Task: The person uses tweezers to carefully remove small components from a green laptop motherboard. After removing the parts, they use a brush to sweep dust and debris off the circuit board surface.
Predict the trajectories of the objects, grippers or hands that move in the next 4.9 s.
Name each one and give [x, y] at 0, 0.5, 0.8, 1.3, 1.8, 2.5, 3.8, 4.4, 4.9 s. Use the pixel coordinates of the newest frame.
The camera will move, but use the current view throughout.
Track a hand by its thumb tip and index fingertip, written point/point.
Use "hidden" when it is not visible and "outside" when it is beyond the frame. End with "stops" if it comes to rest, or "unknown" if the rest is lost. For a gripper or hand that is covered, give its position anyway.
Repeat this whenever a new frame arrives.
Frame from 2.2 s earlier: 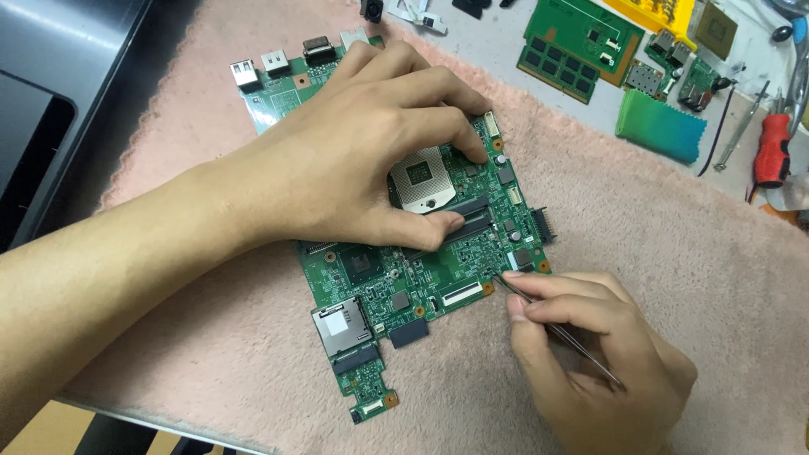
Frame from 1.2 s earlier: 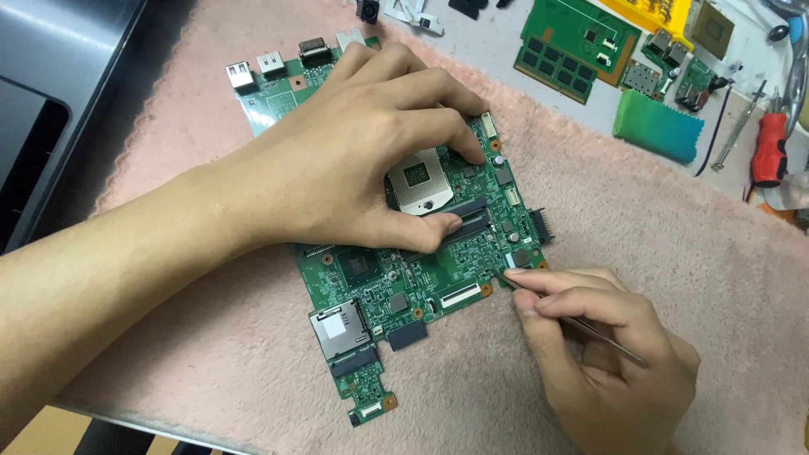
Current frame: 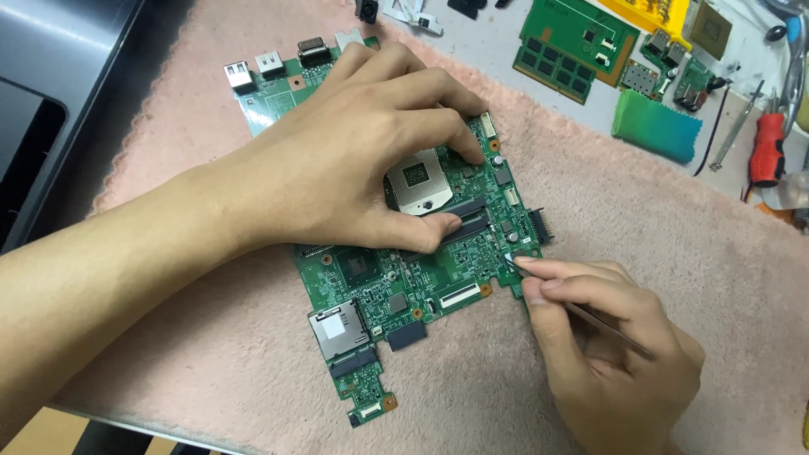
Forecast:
green laptop motherboard: [399, 216] [400, 216] [398, 216] [398, 215] [399, 215] [399, 216] [434, 250] [428, 261] [409, 270]
metal tweezers: [582, 311] [582, 310] [577, 307] [576, 310] [573, 308] [576, 308] [706, 237] [707, 248] [707, 263]
left hand: [448, 235]/[470, 169] [447, 235]/[470, 167] [446, 233]/[468, 168] [447, 236]/[470, 168] [448, 237]/[471, 169] [447, 234]/[470, 166] [505, 248]/[514, 160] [389, 294]/[387, 209] [385, 308]/[372, 215]
right hand: [529, 278]/[546, 294] [530, 277]/[545, 289] [526, 274]/[543, 284] [522, 276]/[536, 285] [517, 277]/[528, 277] [526, 275]/[528, 281] [674, 229]/[677, 215] [674, 244]/[715, 242] [673, 253]/[714, 252]

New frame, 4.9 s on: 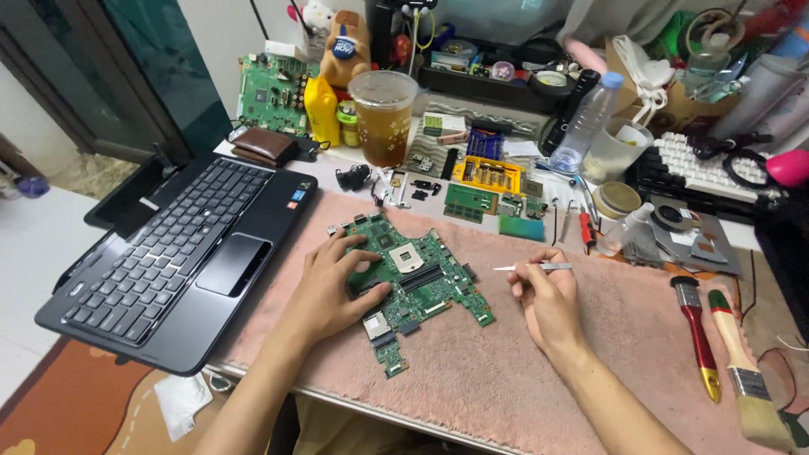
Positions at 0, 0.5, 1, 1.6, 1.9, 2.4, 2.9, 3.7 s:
metal tweezers: [535, 267] [533, 270] [535, 274] [519, 279] [513, 281] [499, 272] [508, 267] [544, 257]
left hand: [388, 289]/[381, 259] [384, 293]/[378, 268] [381, 304]/[381, 279] [364, 339]/[372, 283] [369, 343]/[388, 279] [359, 344]/[442, 251] [368, 332]/[442, 260] [384, 341]/[410, 250]
right hand: [519, 266]/[535, 261] [518, 274]/[532, 263] [519, 280]/[529, 267] [507, 285]/[515, 272] [505, 287]/[510, 279] [508, 275]/[508, 269] [515, 269]/[511, 268] [556, 250]/[550, 249]

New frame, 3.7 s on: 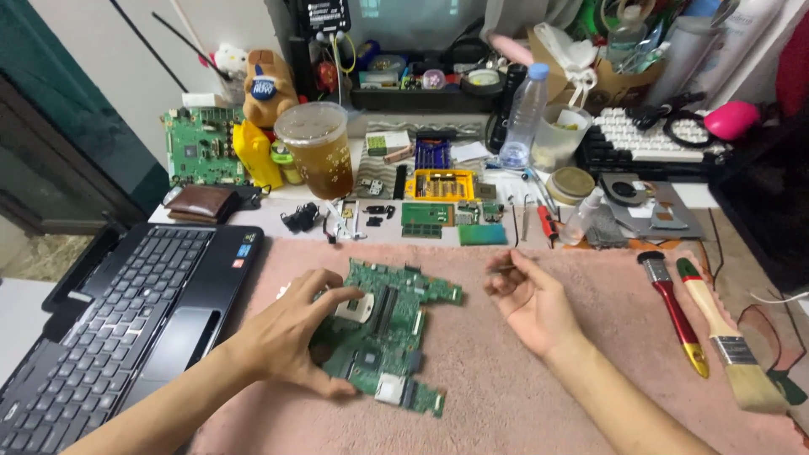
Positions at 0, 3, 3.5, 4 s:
green laptop motherboard: [362, 327] [381, 301] stops
metal tweezers: [503, 267] [504, 296] [488, 309] [506, 329]
right hand: [514, 257]/[507, 257] [493, 312]/[485, 305] [483, 321]/[475, 316] [484, 347]/[490, 333]

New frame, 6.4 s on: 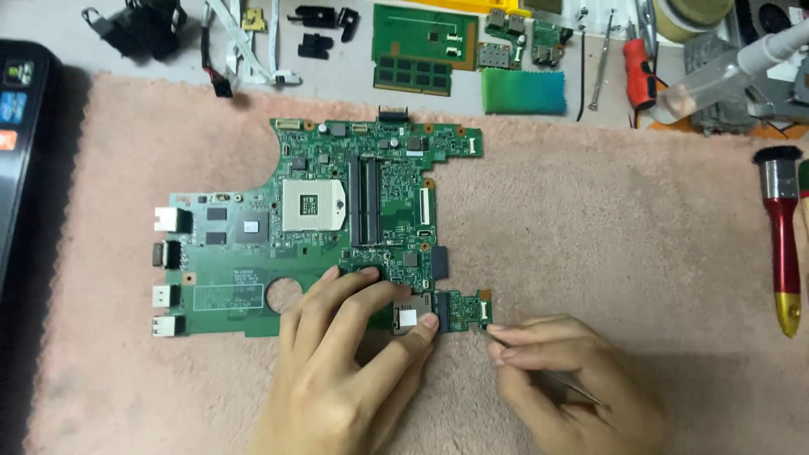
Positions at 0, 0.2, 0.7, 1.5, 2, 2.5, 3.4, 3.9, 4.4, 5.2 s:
green laptop motherboard: [335, 239] [334, 242] [356, 303] [366, 326] [369, 324] [349, 292] [332, 272] stops
metal tweezers: [544, 368] [568, 361] [593, 364] [597, 356] [648, 314] [611, 237] [559, 254] stops
left hand: [430, 338]/[425, 330] [435, 334]/[409, 323] [512, 349]/[466, 329] [517, 325]/[495, 316] [518, 327]/[496, 318] [488, 317]/[470, 304] [463, 297]/[449, 294] stops
right hand: [488, 349]/[499, 363] [513, 336]/[519, 352] [544, 336]/[542, 348] [560, 325]/[563, 342] [608, 308]/[642, 282] [583, 268]/[586, 245] [522, 277]/[545, 256] stops

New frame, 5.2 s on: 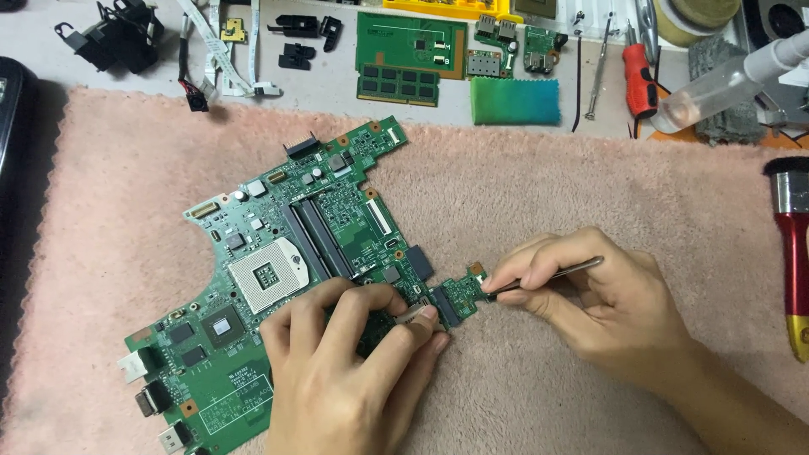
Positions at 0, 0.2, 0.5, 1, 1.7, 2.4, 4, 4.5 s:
metal tweezers: [545, 277] [545, 279] [546, 275] [556, 271] [539, 351] [576, 326] [547, 263] [544, 266]
right hand: [508, 300]/[530, 283] [507, 299]/[531, 285] [512, 299]/[535, 283] [516, 295]/[541, 277] [492, 319]/[512, 345] [523, 309]/[550, 312] [507, 293]/[528, 273] [502, 287]/[530, 270]

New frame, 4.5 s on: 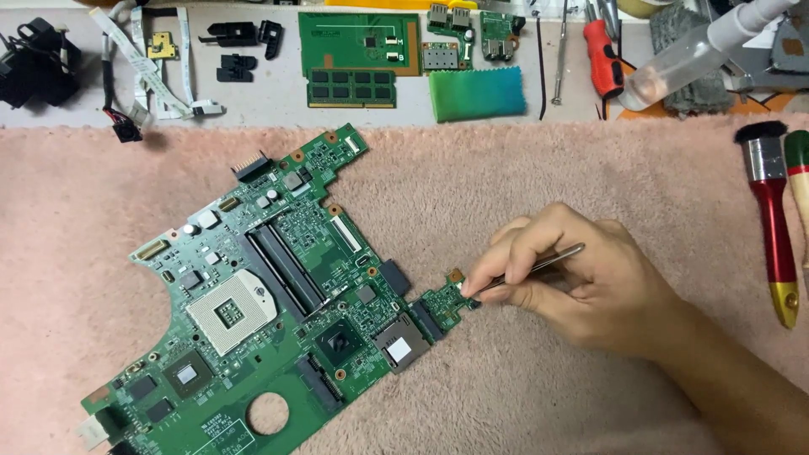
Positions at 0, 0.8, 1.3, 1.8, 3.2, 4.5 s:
green laptop motherboard: [277, 330] [276, 333] [260, 342] [267, 337] [276, 330] [275, 330]
metal tweezers: [526, 270] [521, 277] [537, 330] [520, 357] [522, 270] [523, 267]
left hand: [432, 448]/[439, 449] [427, 359]/[433, 381] [469, 398]/[442, 345] [493, 417]/[451, 338] [506, 400]/[454, 334] [509, 409]/[458, 333]
right hand: [486, 296]/[512, 278] [483, 299]/[507, 286] [493, 326]/[537, 339] [470, 332]/[493, 353] [491, 292]/[520, 268] [491, 289]/[515, 270]

